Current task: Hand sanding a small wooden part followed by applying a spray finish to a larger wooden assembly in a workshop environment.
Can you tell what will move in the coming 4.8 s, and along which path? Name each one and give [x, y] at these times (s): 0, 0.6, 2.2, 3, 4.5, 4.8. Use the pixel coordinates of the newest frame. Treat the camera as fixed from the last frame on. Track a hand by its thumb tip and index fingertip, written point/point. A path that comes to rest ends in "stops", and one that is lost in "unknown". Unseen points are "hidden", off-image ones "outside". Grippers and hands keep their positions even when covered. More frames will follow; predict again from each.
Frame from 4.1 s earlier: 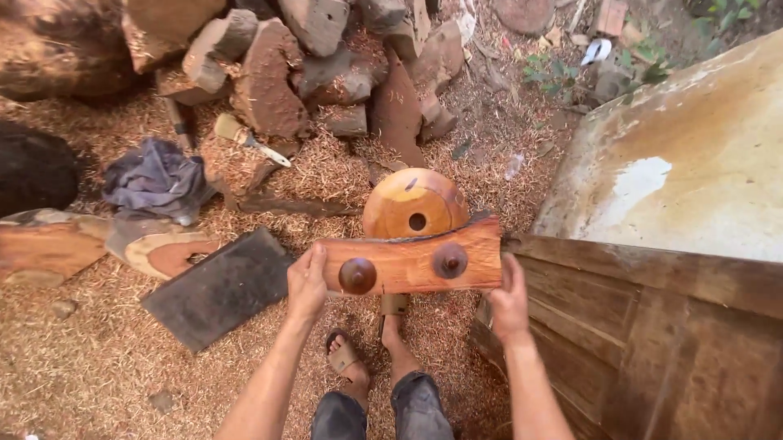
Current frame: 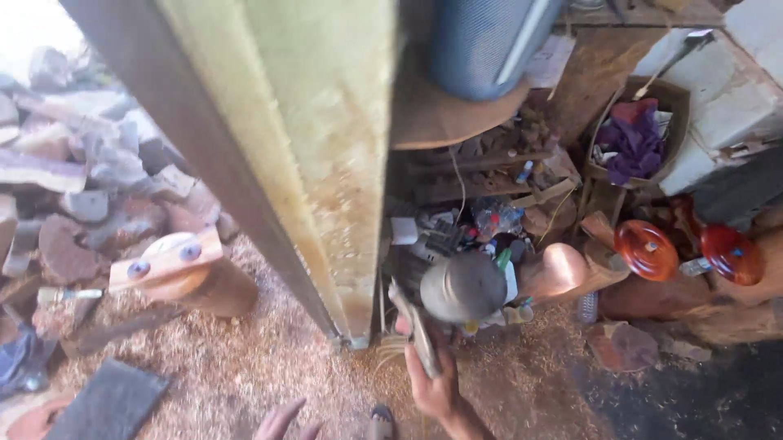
metal spray gun with cup: [440, 308] outside [91, 375] outside outside outside
left hand: [323, 426]/[308, 398] outside outside unknown
right hand: [410, 344]/[410, 316] outside [97, 402]/[96, 410] outside outside outside

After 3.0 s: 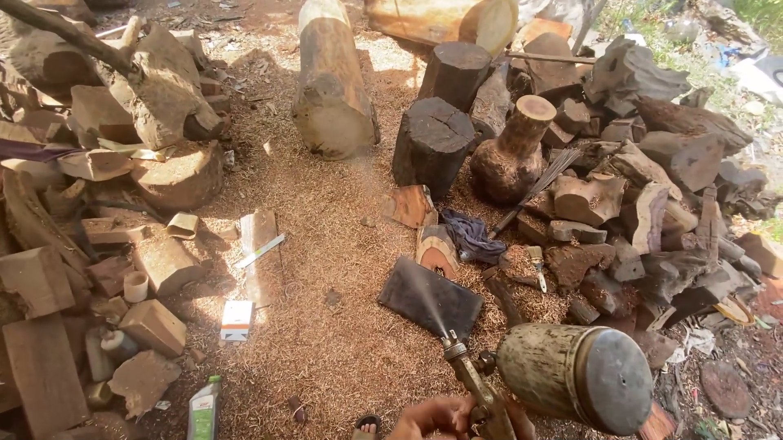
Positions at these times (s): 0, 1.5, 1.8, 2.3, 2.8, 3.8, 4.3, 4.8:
metal spray gun with cup: [526, 379] [462, 361] [470, 373] outside outside outside outside outside
right hand: [502, 393]/[464, 412] [425, 412]/[447, 376] [434, 420]/[457, 386] outside outside outside outside outside

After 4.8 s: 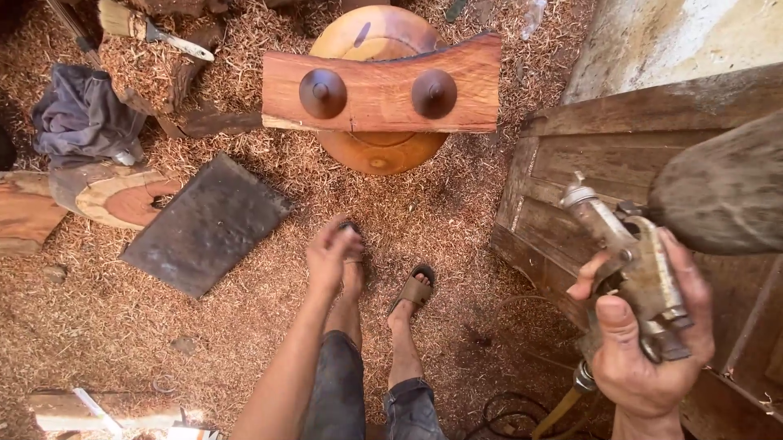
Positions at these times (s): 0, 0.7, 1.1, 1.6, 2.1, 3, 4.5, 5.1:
reddish wooden plank with two dark knobs: [379, 94] [379, 93] [389, 98] [393, 94] [400, 87] [390, 78] [367, 76] [356, 66]
metal spray gun with cup: [661, 244] [665, 245] [583, 209] [538, 191] [554, 212] [482, 228] [617, 256] [492, 144]
round wooden turntable: [379, 92] [377, 89] [384, 97] [395, 98] [399, 91] [396, 85] [383, 82] [382, 80]
left hand: [354, 229]/[345, 213] [349, 151]/[341, 151] [347, 196]/[346, 188] [345, 156]/[343, 147] [407, 190]/[401, 175] [310, 160]/[323, 156] [344, 175]/[331, 159] [346, 145]/[348, 150]
right hand: [603, 301]/[653, 240] [615, 302]/[673, 253] [532, 286]/[570, 222] [493, 262]/[534, 208] [504, 277]/[549, 223] [443, 309]/[468, 254] [566, 307]/[623, 259] [467, 226]/[493, 152]

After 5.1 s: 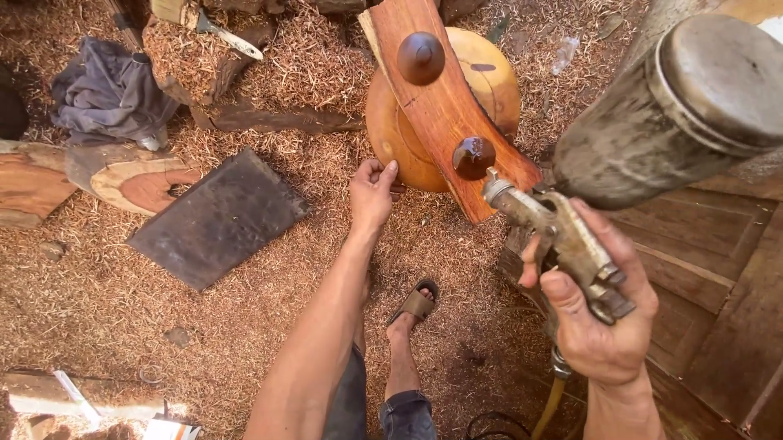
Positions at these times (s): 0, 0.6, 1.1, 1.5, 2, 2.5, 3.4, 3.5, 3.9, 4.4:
reddish wooden plank with two dark knobs: [445, 106] [449, 106] [439, 126] [443, 134] [448, 138] [456, 138] [463, 129] [464, 130] [460, 126] [462, 123]
metal spray gun with cup: [587, 208] [592, 206] [574, 235] [618, 280] [616, 303] [620, 320] [663, 351] [673, 357] [594, 319] [589, 338]
round wooden turntable: [442, 110] [443, 110] [441, 118] [439, 123] [442, 127] [441, 128] [449, 126] [451, 126] [451, 125] [455, 121]
left hand: [393, 166]/[393, 170] [395, 166]/[394, 170] [392, 199]/[384, 185] [308, 168]/[314, 153] [374, 175]/[386, 159] [408, 219]/[411, 197] [365, 163]/[367, 157] [375, 159]/[379, 159] [390, 177]/[392, 179] [383, 173]/[385, 175]
right hand: [551, 280]/[585, 214] [548, 267]/[579, 203] [527, 316]/[561, 258] [571, 354]/[610, 294] [572, 368]/[609, 313] [572, 379]/[611, 328] [588, 394]/[645, 355] [602, 395]/[662, 360] [527, 381]/[575, 339] [521, 381]/[569, 350]

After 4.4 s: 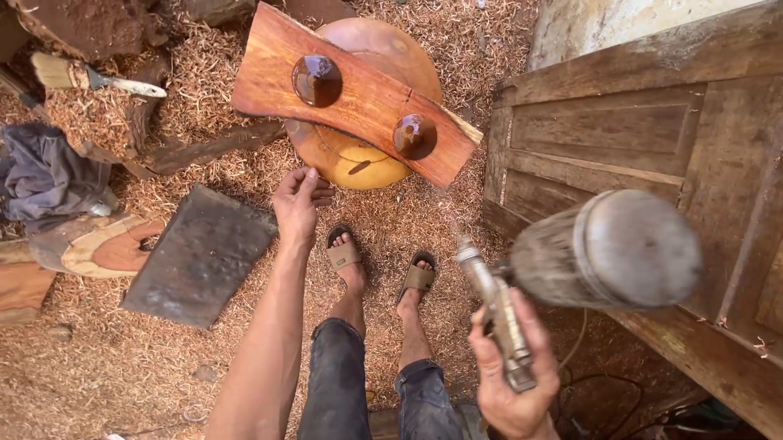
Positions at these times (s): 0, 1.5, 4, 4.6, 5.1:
metal spray gun with cup: [532, 284] [576, 211] hidden hidden [675, 193]
left hand: [315, 173]/[319, 173] [299, 252]/[296, 239] [307, 220]/[313, 214] [285, 145]/[304, 154] [265, 134]/[283, 125]
right hand: [478, 343]/[516, 301] [527, 292]/[568, 224] unknown

